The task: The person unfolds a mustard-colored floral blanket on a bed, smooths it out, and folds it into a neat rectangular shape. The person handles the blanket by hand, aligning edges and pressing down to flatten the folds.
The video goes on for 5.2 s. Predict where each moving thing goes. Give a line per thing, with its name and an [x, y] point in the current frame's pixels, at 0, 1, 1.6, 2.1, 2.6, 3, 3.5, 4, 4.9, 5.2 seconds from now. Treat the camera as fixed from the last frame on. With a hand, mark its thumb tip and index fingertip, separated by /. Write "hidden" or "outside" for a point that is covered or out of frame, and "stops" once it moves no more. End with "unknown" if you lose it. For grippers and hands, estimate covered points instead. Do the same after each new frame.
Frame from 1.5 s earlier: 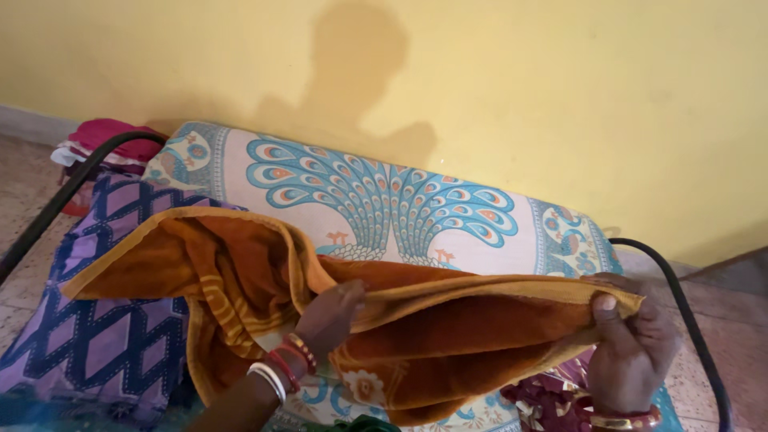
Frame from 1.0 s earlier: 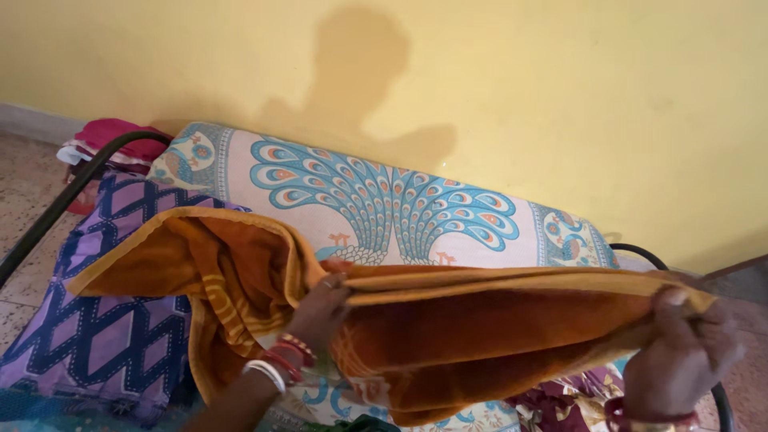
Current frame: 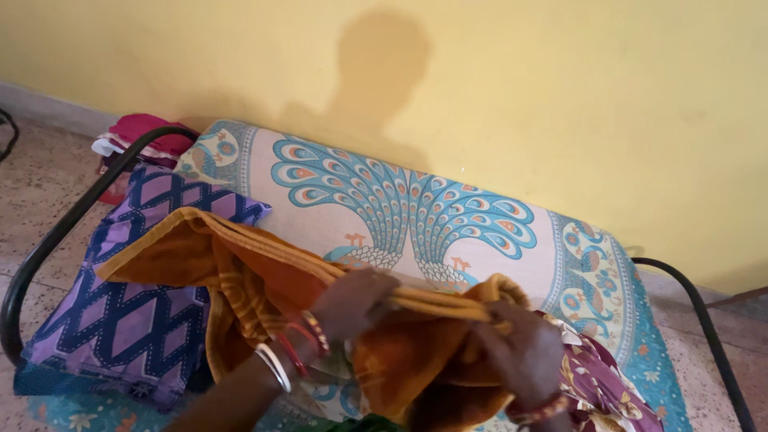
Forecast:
mustard floral blanket: [348, 330] [378, 331] [372, 329] [338, 327] [361, 338] [373, 335] [442, 331] [395, 288] [350, 320] [350, 317]
left hand: [389, 307]/[391, 293] [370, 304]/[381, 278] [334, 285]/[336, 263] [403, 301]/[412, 291] [369, 322]/[364, 291] [310, 327]/[307, 309] [287, 355]/[287, 334] [319, 341]/[322, 346] [326, 312]/[339, 317] [319, 307]/[332, 315]
right hand: [479, 321]/[492, 303] [539, 315]/[543, 297] [577, 288]/[602, 290] [403, 322]/[414, 267] [417, 320]/[422, 292] [468, 319]/[474, 290] [659, 270]/[678, 246] [460, 168]/[491, 147] [346, 346]/[354, 317] [355, 347]/[359, 321]

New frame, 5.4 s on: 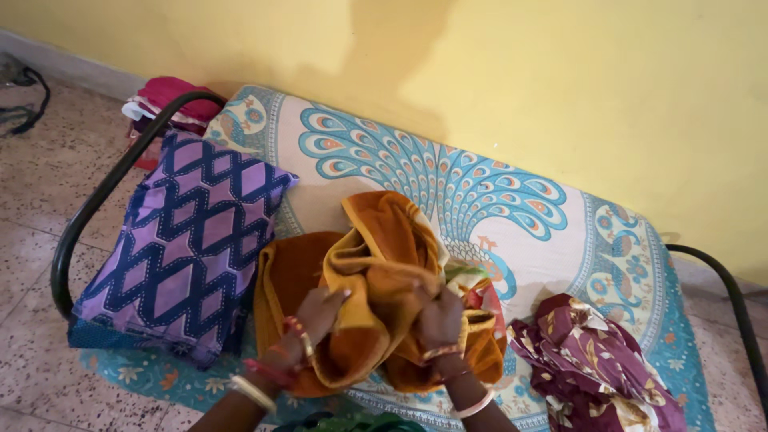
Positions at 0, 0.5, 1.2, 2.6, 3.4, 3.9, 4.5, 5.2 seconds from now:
mustard floral blanket: [378, 290] [376, 291] [376, 290] [378, 284] [409, 309] [537, 317] [502, 289] [493, 103]
left hand: [350, 287]/[342, 302] [359, 286]/[361, 308] [346, 305]/[336, 313] [403, 300]/[405, 277] [399, 249]/[403, 229] [308, 233]/[299, 217] [356, 137]/[357, 128] [297, 102]/[300, 91]
right hand: [417, 282]/[423, 286] [364, 307]/[370, 294] [415, 312]/[430, 300] [393, 320]/[400, 287] [541, 373]/[531, 322] outside [767, 277]/outside outside

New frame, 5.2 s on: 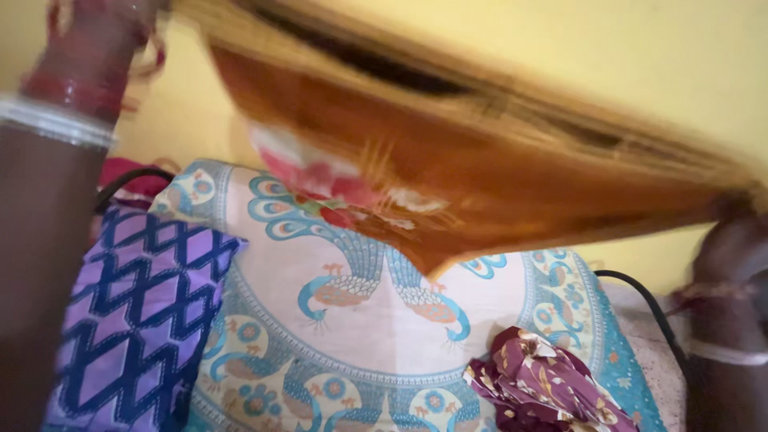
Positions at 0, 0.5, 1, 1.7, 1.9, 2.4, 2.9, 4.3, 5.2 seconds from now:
mustard floral blanket: [420, 156] [341, 304] [355, 272] [358, 293] [352, 304] [352, 315] [343, 315] [350, 317] [350, 317]
left hand: [245, 169]/[248, 159] [189, 392]/[187, 376] [231, 258]/[238, 257] [204, 321]/[205, 306] [216, 389]/[215, 367] [210, 423]/[206, 400] outside/[321, 424] outside/[352, 410] outside/[349, 405]
right hand: [685, 221]/[697, 216] [503, 394]/[513, 390] [492, 314]/[495, 316] [510, 391]/[515, 386] outside/[485, 428] outside outside outside/[434, 430] outside/[440, 428]

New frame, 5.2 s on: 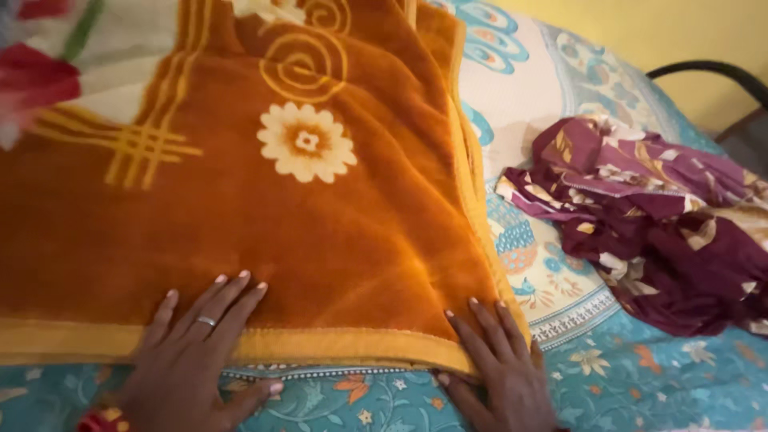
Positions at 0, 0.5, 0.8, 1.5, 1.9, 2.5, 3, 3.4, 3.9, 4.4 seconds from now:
mustard floral blanket: [258, 132] [246, 139] [262, 113] [256, 180] [277, 173] [266, 178] [265, 158] [266, 166] [276, 169] [281, 169]
left hand: [273, 373]/[257, 281] [83, 325]/[138, 236] [26, 280]/[89, 196] [14, 423]/[137, 321] [333, 300]/[322, 233] [439, 299]/[398, 237] [459, 328]/[430, 257] [455, 333]/[435, 259] [454, 331]/[441, 268] [457, 325]/[438, 265]
right hand: [442, 374]/[454, 304] [496, 348]/[461, 282] [608, 273]/[614, 217] [583, 409]/[557, 346] [385, 318]/[384, 267] [502, 274]/[507, 265] [464, 208]/[481, 202] [472, 210]/[458, 185] [441, 215]/[447, 185] [443, 236]/[447, 210]

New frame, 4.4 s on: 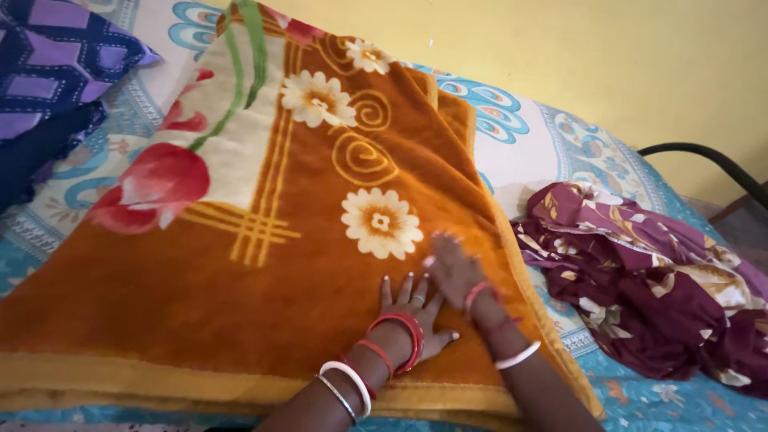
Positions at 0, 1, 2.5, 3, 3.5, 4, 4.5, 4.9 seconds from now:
mustard floral blanket: [312, 202] [314, 211] [310, 204] [312, 204] [314, 219] [315, 209] [313, 204] [307, 200]
left hand: [455, 335]/[440, 287] [461, 281]/[466, 296] [428, 259]/[432, 254] [455, 269]/[459, 263] [494, 296]/[510, 281] [425, 356]/[415, 302] [411, 349]/[401, 294] [376, 331]/[374, 289]
right hand: [444, 268]/[448, 246] [469, 329]/[490, 322] [529, 329]/[544, 333] [572, 401]/[600, 370] [525, 349]/[554, 288] [588, 368]/[606, 355] [441, 332]/[427, 302] [463, 316]/[480, 307]

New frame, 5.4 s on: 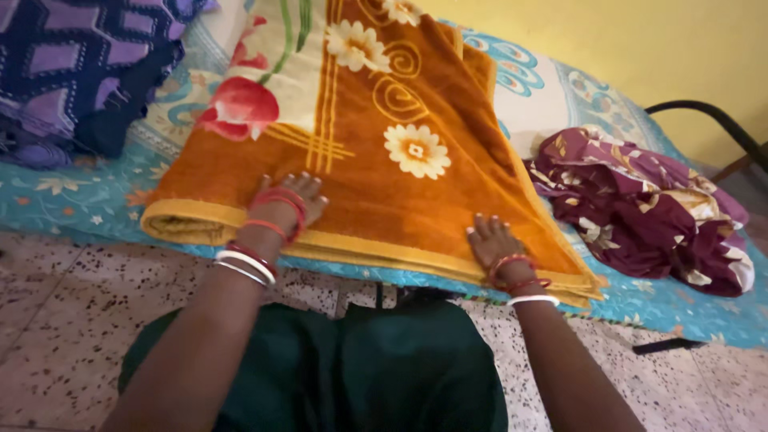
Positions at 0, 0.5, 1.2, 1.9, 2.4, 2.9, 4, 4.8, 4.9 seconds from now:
mustard floral blanket: [360, 138] [356, 145] [352, 146] [351, 141] [344, 144] stops
left hand: [325, 204]/[320, 183] [314, 196]/[297, 169] [394, 192]/[379, 168] [411, 180]/[401, 154] [405, 188]/[397, 157] [408, 187]/[398, 157] [408, 188]/[399, 155] [403, 188]/[398, 150] [407, 189]/[396, 148]
right hand: [475, 252]/[468, 229] [378, 225]/[368, 209] [387, 209]/[389, 190] [433, 190]/[440, 170] [468, 171]/[495, 159] [444, 172]/[454, 138] [486, 167]/[492, 144] [402, 159]/[406, 153] [406, 159]/[412, 151]

